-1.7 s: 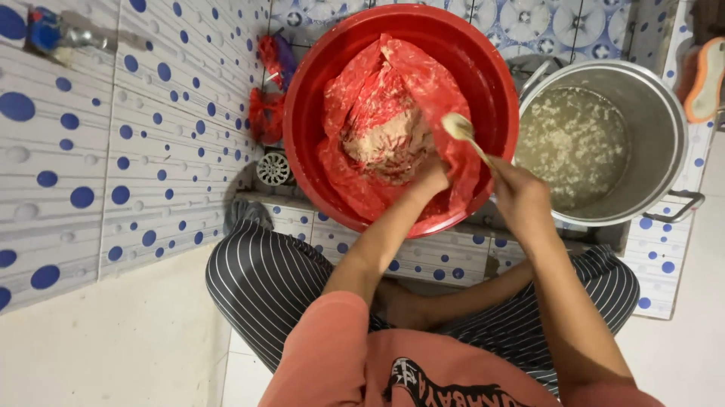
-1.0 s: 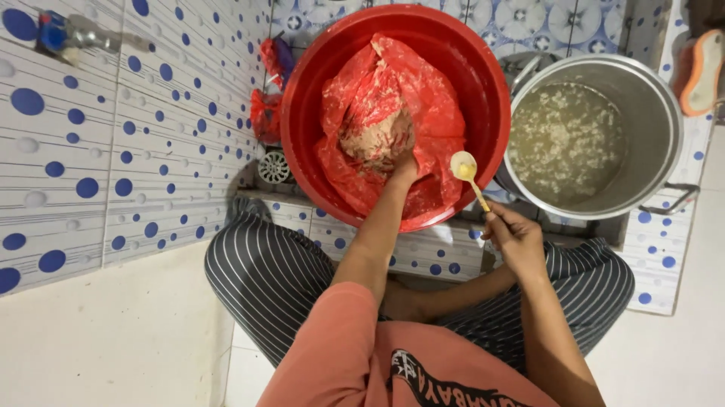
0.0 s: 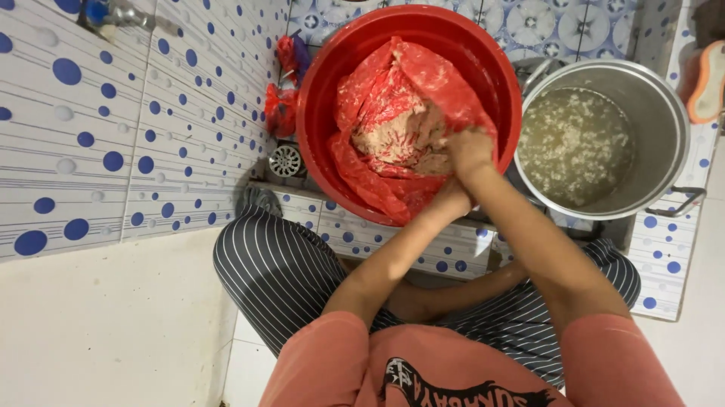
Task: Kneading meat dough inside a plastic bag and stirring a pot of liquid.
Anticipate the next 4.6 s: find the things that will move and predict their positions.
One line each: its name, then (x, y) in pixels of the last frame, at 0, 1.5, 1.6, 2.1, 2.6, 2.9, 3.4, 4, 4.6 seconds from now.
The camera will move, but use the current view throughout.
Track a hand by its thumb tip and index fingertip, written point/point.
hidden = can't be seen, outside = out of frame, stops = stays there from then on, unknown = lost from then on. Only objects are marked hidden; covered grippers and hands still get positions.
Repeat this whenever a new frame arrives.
small yellow-handled spoon: (444, 140) (452, 173) (454, 171) (456, 187) (572, 154) (537, 152) (572, 153) (585, 158) (590, 154)
pale meat dough: (400, 137) (394, 121) (396, 118) (402, 131) (423, 133) (424, 130) (414, 121) (403, 119) (399, 114)
left hand: (480, 201)/(475, 198) (427, 135)/(430, 135) (429, 139)/(430, 141) (400, 171)/(394, 149) (362, 78)/(386, 99) (394, 104)/(403, 110) (428, 120)/(411, 124) (421, 109)/(422, 99) (407, 80)/(411, 110)
right hand: (459, 145)/(459, 147) (476, 192)/(469, 190) (475, 191)/(466, 188) (479, 223)/(467, 211) (585, 180)/(581, 175) (552, 172)/(550, 167) (590, 187)/(583, 174) (596, 194)/(590, 179) (598, 190)/(595, 178)

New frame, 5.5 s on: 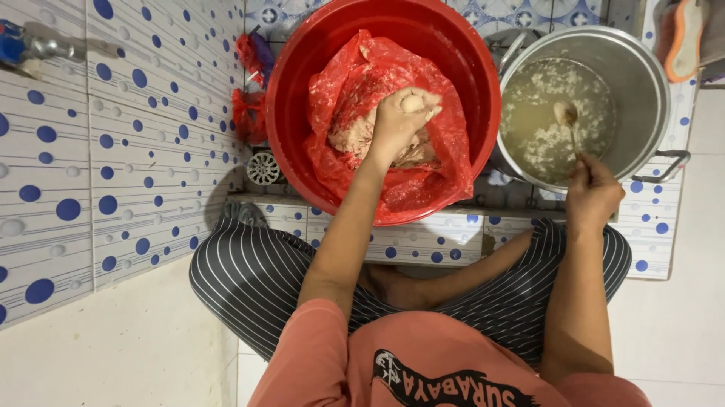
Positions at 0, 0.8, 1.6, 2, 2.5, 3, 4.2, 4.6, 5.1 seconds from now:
small yellow-handled spoon: (570, 130) (493, 101) (433, 104) (436, 142) (536, 132) (564, 130) (547, 169) (552, 164) (571, 154)
pale meat dough: (383, 132) (378, 135) (375, 135) (376, 131) (383, 132) (384, 129) (390, 160) (392, 144) (393, 136)
left hand: (437, 111)/(432, 100) (443, 116)/(422, 118) (438, 117)/(429, 118) (419, 137)/(410, 109) (419, 136)/(416, 130) (387, 152)/(410, 130) (356, 93)/(358, 108) (398, 116)/(381, 114) (403, 108)/(394, 100)
right hand: (584, 166)/(581, 153) (519, 137)/(513, 127) (473, 141)/(460, 128) (465, 160)/(460, 154) (559, 154)/(544, 144) (586, 153)/(573, 143) (554, 203)/(555, 193) (554, 196)/(555, 187) (566, 186)/(567, 177)

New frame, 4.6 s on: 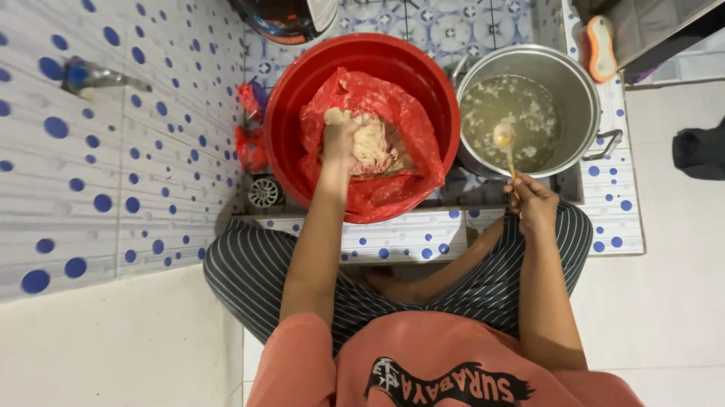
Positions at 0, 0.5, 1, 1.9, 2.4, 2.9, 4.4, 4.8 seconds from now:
small yellow-handled spoon: (507, 151) (523, 142) (523, 142) (523, 140) (517, 127) (453, 96) (487, 123) (501, 130)
left hand: (368, 119)/(355, 119) (374, 117)/(366, 112) (365, 110)/(373, 115) (399, 122)/(391, 106) (396, 107)/(391, 112) (396, 112)/(391, 111) (375, 154)/(377, 147) (372, 154)/(373, 150)
right hand: (515, 178)/(515, 171) (525, 170)/(525, 163) (524, 169)/(526, 163) (525, 168)/(526, 161) (521, 159)/(522, 149) (473, 128)/(470, 117) (508, 138)/(501, 132) (519, 146)/(513, 138)

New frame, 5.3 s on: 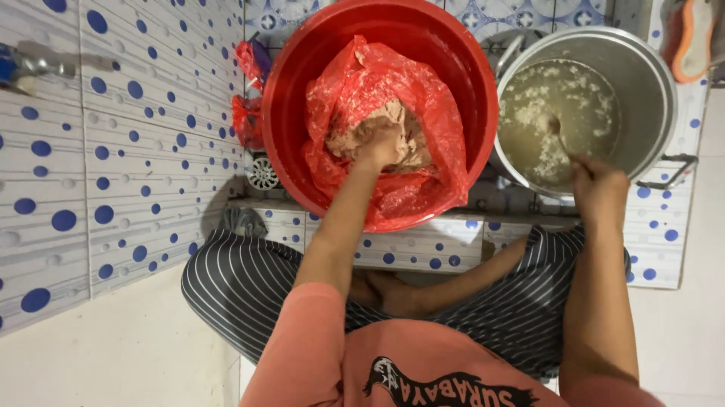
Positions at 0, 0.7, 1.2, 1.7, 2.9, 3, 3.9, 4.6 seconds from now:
small yellow-handled spoon: (561, 140) (567, 134) (564, 141) (581, 151) (585, 147) (585, 148) (573, 132) (434, 119)
left hand: (384, 153)/(401, 137) (400, 153)/(396, 126) (390, 109)/(382, 98) (402, 126)/(382, 126) (432, 124)/(421, 109) (431, 119)/(421, 112) (425, 102)/(429, 120) (438, 129)/(429, 121)
right hand: (579, 168)/(574, 156) (576, 166)/(574, 157) (565, 179)/(565, 169) (577, 184)/(578, 177) (579, 180)/(579, 169) (579, 180)/(580, 171) (574, 173)/(574, 159) (479, 160)/(459, 141)

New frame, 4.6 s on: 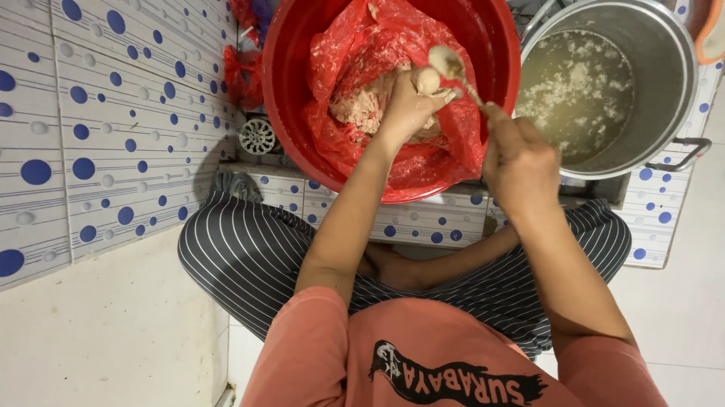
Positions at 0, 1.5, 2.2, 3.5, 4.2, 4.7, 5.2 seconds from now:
small yellow-handled spoon: (462, 80) (448, 144) (479, 128) (539, 121) (539, 122) (547, 113) (475, 98)
pale meat dough: (383, 106) (398, 104) (389, 107) (391, 113) (392, 115) (389, 113) (386, 110)
left hand: (458, 95)/(448, 85) (451, 99)/(439, 79) (389, 77)/(387, 80) (444, 91)/(439, 100) (453, 108)/(449, 90) (435, 95)/(440, 98) (451, 112)/(439, 104)
right hand: (506, 129)/(489, 107) (478, 162)/(467, 157) (512, 159)/(503, 149) (543, 159)/(543, 148) (543, 160)/(543, 149) (554, 154)/(557, 143) (506, 144)/(497, 129)

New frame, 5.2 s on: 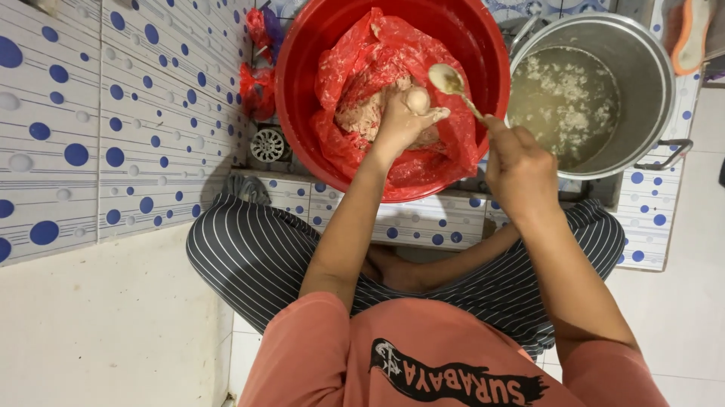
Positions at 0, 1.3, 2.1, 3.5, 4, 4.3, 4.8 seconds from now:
small yellow-handled spoon: (462, 96) (553, 111) (544, 120) (555, 136) (559, 131) stops
left hand: (443, 113)/(432, 106) (380, 126)/(383, 127) (394, 143)/(411, 129) (377, 87)/(365, 93) (415, 91)/(411, 88) (427, 108)/(415, 103) (438, 101)/(427, 89)
right hand: (492, 137)/(483, 123) (568, 131)/(559, 121) (556, 148)/(555, 138) (556, 165)/(558, 158) stops

